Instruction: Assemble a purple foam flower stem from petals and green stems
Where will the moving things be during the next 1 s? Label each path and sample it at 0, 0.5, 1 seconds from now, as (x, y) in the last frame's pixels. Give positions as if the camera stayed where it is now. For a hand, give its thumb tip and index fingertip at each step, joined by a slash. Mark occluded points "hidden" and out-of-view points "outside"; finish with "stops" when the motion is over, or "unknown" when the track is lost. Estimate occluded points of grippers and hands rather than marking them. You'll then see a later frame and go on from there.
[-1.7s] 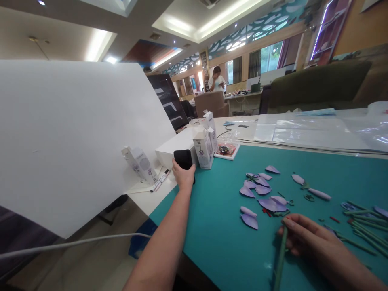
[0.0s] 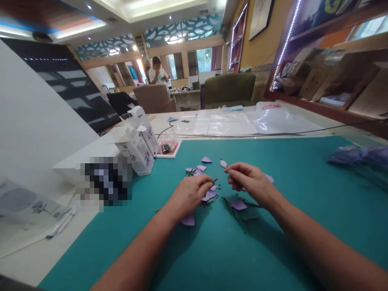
left hand: (213, 185)/(214, 192) (202, 187)/(210, 183) (197, 189)/(206, 182)
right hand: (227, 172)/(225, 176) (221, 190)/(216, 193) (218, 197)/(218, 201)

